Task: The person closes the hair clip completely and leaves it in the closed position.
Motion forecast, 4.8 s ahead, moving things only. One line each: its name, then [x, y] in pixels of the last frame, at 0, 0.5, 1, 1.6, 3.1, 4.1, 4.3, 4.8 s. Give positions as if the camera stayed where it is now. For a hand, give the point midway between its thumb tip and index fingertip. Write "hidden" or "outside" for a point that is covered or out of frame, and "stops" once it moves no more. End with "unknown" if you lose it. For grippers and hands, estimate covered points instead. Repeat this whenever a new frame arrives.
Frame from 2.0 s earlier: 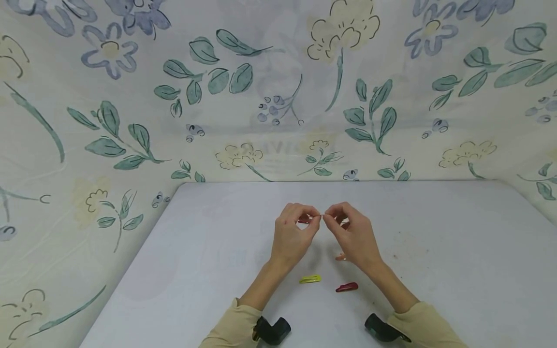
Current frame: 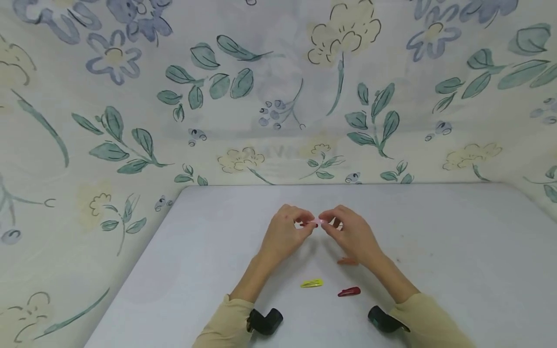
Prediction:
pink snap hair clip: [318, 221] [310, 224] [309, 229] [308, 231] stops
left hand: [299, 222] [292, 225] [289, 230] [288, 230] [287, 230] [296, 224] [302, 224] [324, 237]
right hand: [306, 222] [301, 227] [300, 230] [299, 230] [300, 230] [321, 222] [331, 223] [345, 234]

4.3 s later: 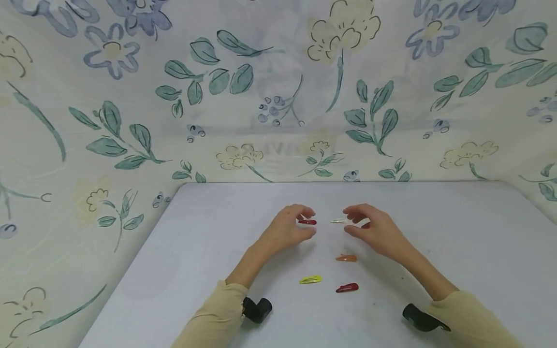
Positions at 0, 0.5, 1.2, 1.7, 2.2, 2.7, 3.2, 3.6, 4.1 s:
orange snap hair clip: [346, 258] [346, 258] [346, 258] [347, 257] [348, 260] [348, 261] [347, 261] [347, 253] [342, 243]
left hand: [300, 221] [322, 234] [328, 253] [327, 258] [326, 259] [327, 260] [326, 260] [326, 253] [322, 244]
right hand: [330, 220] [343, 231] [340, 248] [337, 256] [337, 258] [337, 260] [338, 259] [336, 252] [332, 241]

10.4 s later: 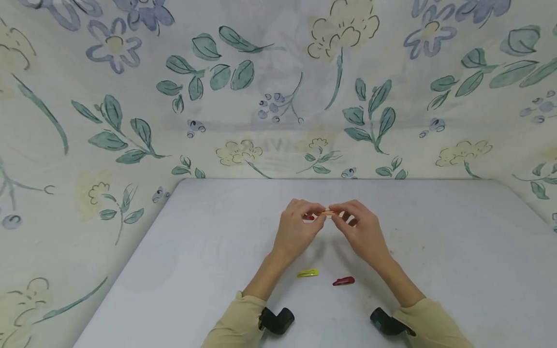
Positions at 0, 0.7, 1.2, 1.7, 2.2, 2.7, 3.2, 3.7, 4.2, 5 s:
orange snap hair clip: [328, 213] [332, 210] [336, 211] [339, 215] [338, 223] stops
left hand: [310, 213] [313, 211] [315, 211] [317, 216] [316, 223] [317, 221] [317, 221] [316, 222] [314, 217] [290, 219]
right hand: [316, 213] [322, 211] [325, 213] [328, 217] [326, 224] [327, 224] [327, 224] [327, 224] [329, 217] [316, 227]

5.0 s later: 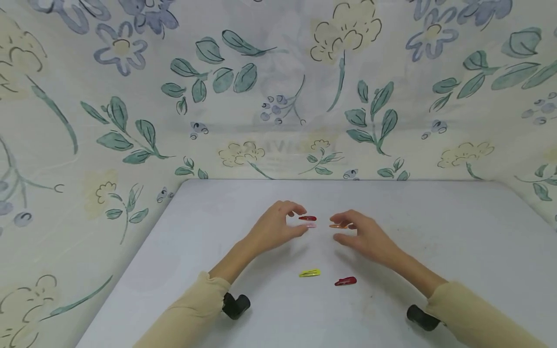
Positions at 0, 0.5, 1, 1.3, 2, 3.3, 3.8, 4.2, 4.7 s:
yellow snap hair clip: [310, 274] [310, 274] [310, 274] [312, 272] [312, 274] [319, 256] [319, 242] [321, 231] [321, 210]
left hand: [292, 220] [289, 242] [293, 266] [292, 271] [290, 274] [298, 253] [300, 241] [300, 230] [301, 210]
right hand: [317, 228] [309, 247] [303, 263] [303, 270] [302, 275] [309, 257] [311, 245] [312, 233] [313, 211]

